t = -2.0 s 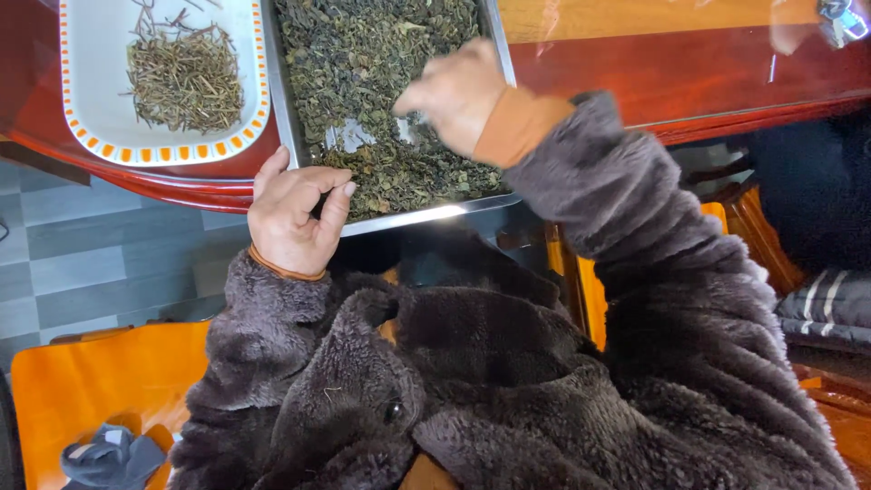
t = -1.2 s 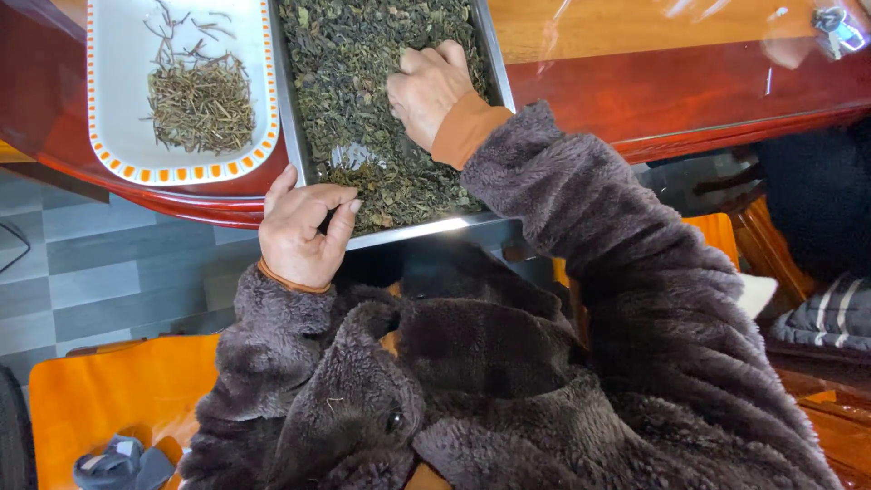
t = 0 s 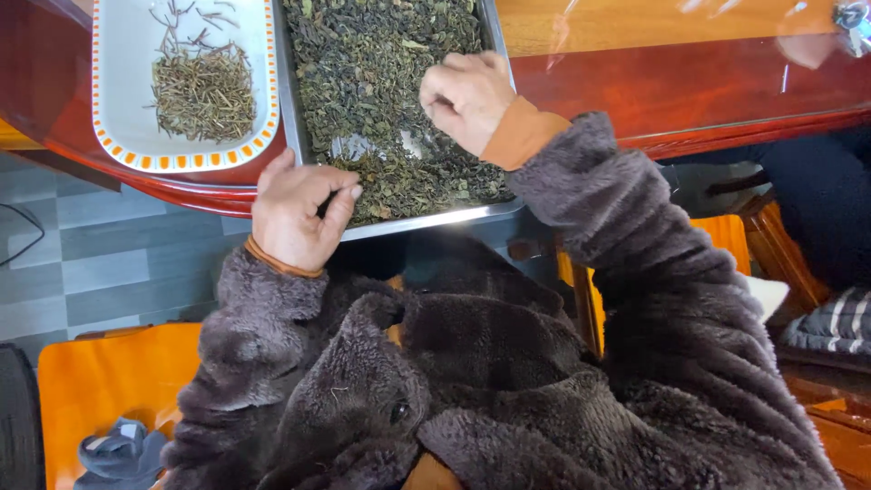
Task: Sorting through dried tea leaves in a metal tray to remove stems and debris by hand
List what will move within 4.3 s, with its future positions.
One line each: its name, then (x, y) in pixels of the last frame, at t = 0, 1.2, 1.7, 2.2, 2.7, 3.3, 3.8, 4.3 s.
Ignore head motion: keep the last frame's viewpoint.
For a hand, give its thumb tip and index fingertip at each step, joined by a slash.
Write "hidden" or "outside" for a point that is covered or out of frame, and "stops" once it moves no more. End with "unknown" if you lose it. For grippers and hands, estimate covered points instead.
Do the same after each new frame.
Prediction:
left hand: (354, 186)/(352, 184) (284, 70)/(288, 72) (391, 103)/(386, 111) (386, 105)/(391, 108) (396, 126)/(383, 106) (388, 115)/(382, 121) (408, 127)/(411, 123) (411, 123)/(412, 119)
right hand: (432, 104)/(431, 110) (435, 114)/(425, 114) (449, 116)/(437, 123) (451, 123)/(445, 122) (452, 128)/(445, 126) (452, 128)/(444, 127) (427, 123)/(429, 119) (434, 122)/(447, 133)

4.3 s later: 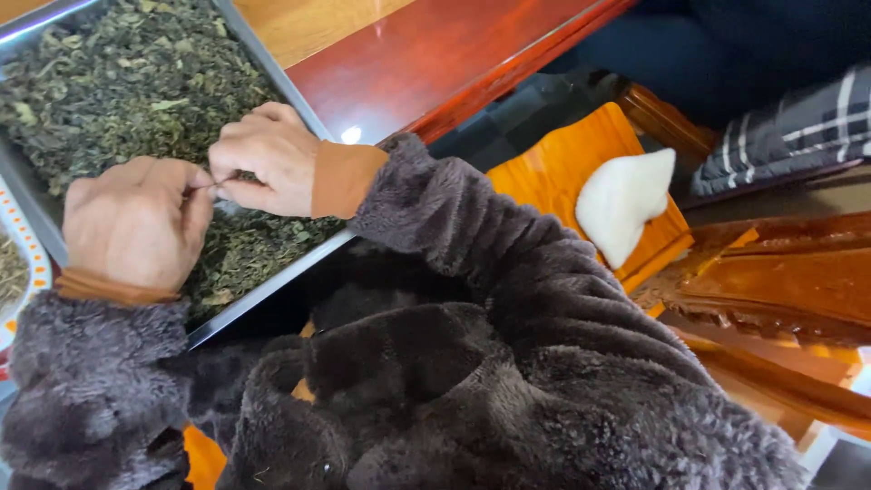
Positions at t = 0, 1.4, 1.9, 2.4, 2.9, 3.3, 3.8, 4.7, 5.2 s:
left hand: (203, 192)/(202, 187) outside outside (183, 172)/(183, 171) (191, 168)/(179, 174) outside (6, 225)/(7, 233) (111, 250)/(114, 236) (107, 251)/(107, 237)
right hand: (220, 184)/(241, 189) (253, 183)/(247, 171) (267, 177)/(257, 171) (270, 184)/(264, 173) (266, 185)/(264, 174) (270, 180)/(263, 173) (298, 160)/(280, 173) (201, 206)/(184, 211) (230, 125)/(185, 126)

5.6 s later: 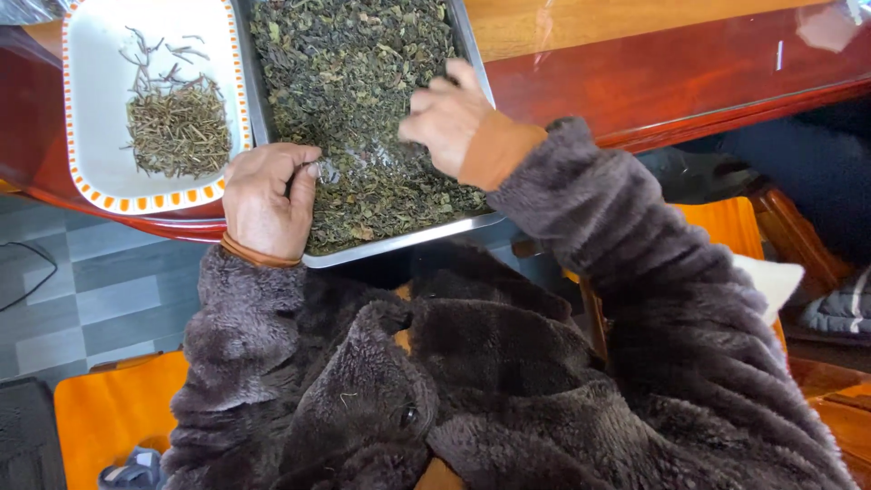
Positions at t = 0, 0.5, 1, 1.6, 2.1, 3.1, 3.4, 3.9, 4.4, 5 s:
left hand: (311, 165)/(316, 154) (312, 166)/(317, 155) (321, 158)/(325, 150) (400, 137)/(406, 123) (315, 109)/(294, 114) (368, 129)/(383, 142) (361, 131)/(381, 131) (356, 132)/(358, 136) (354, 139)/(348, 137) (229, 115)/(231, 118)
right hand: (437, 139)/(406, 143) (347, 142)/(364, 126) (387, 121)/(387, 132) (390, 141)/(384, 139) (381, 110)/(377, 106) (462, 112)/(459, 100) (460, 114)/(459, 103) (461, 112)/(458, 100) (460, 109)/(456, 97) (451, 98)/(445, 95)

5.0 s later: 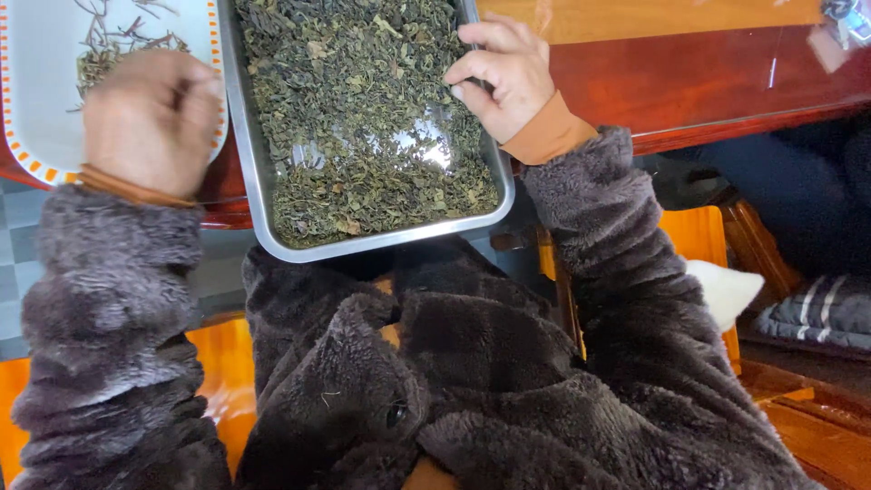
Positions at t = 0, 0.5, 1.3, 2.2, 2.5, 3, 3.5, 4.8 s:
left hand: (207, 83)/(210, 87) (173, 101)/(166, 93) (280, 114)/(284, 117) (314, 147)/(313, 148) (316, 152)/(316, 152) (315, 153)/(314, 153) (313, 153)/(313, 154) (351, 133)/(352, 129)
right hand: (456, 86)/(451, 82) (387, 77)/(381, 80) (409, 89)/(412, 98) (435, 71)/(365, 61) (448, 83)/(401, 88) (431, 44)/(368, 28) (468, 93)/(414, 75) (403, 94)/(395, 90)

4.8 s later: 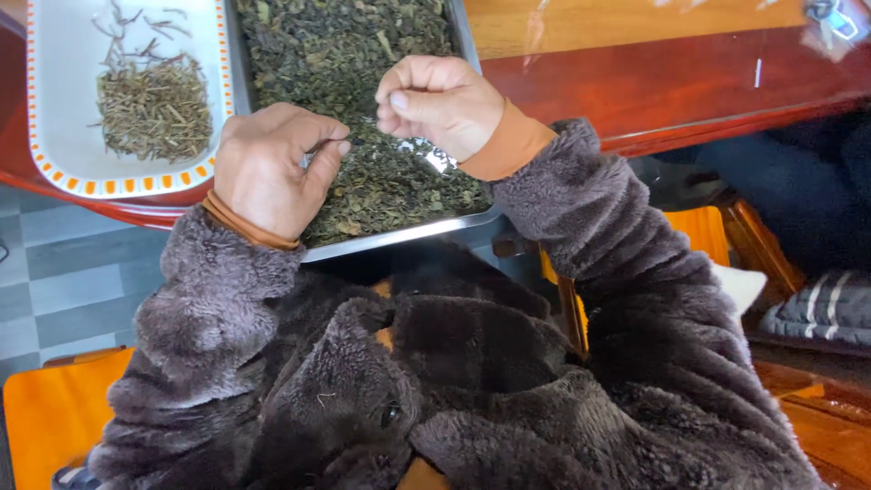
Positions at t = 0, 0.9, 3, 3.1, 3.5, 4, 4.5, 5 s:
left hand: (341, 138)/(342, 133) (372, 160)/(370, 159) unknown
right hand: (390, 100)/(382, 98) (391, 161)/(398, 133) (415, 130)/(415, 131) (430, 116)/(407, 117) (420, 121)/(411, 121) (384, 178)/(364, 167) (432, 79)/(420, 84) (415, 119)/(421, 126)

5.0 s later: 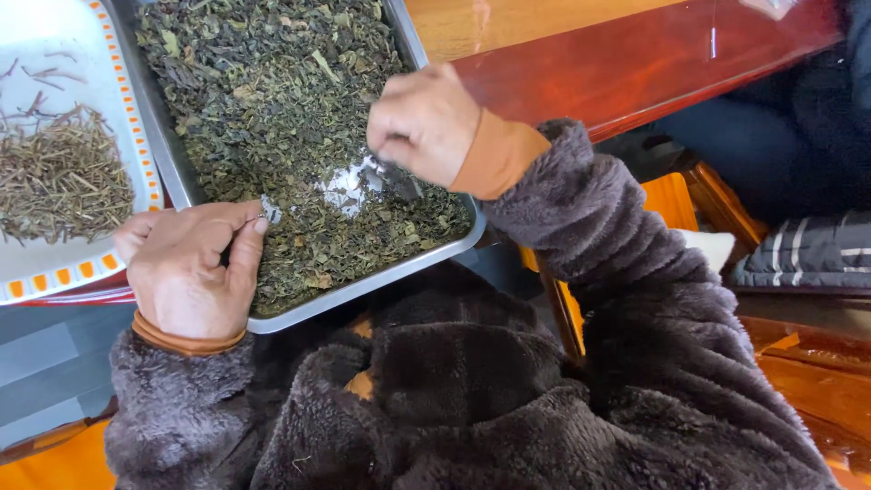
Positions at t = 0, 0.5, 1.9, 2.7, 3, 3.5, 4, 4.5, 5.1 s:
thin tea stem: hidden hidden hidden (310, 224) (233, 196) (252, 190) hidden hidden hidden
left hand: (259, 215)/(259, 214) (259, 215)/(261, 210) (330, 229)/(332, 213) (309, 222)/(311, 222) (225, 200)/(219, 195) (240, 194)/(239, 189) (71, 155)/(74, 163) outside/(4, 173) (251, 198)/(247, 208)
right hand: (367, 149)/(375, 158) (356, 162)/(366, 171) (325, 210)/(318, 208) (320, 217)/(317, 216) (337, 152)/(339, 158) (334, 180)/(323, 178) (350, 207)/(292, 223) (364, 96)/(368, 117) (368, 144)/(367, 145)

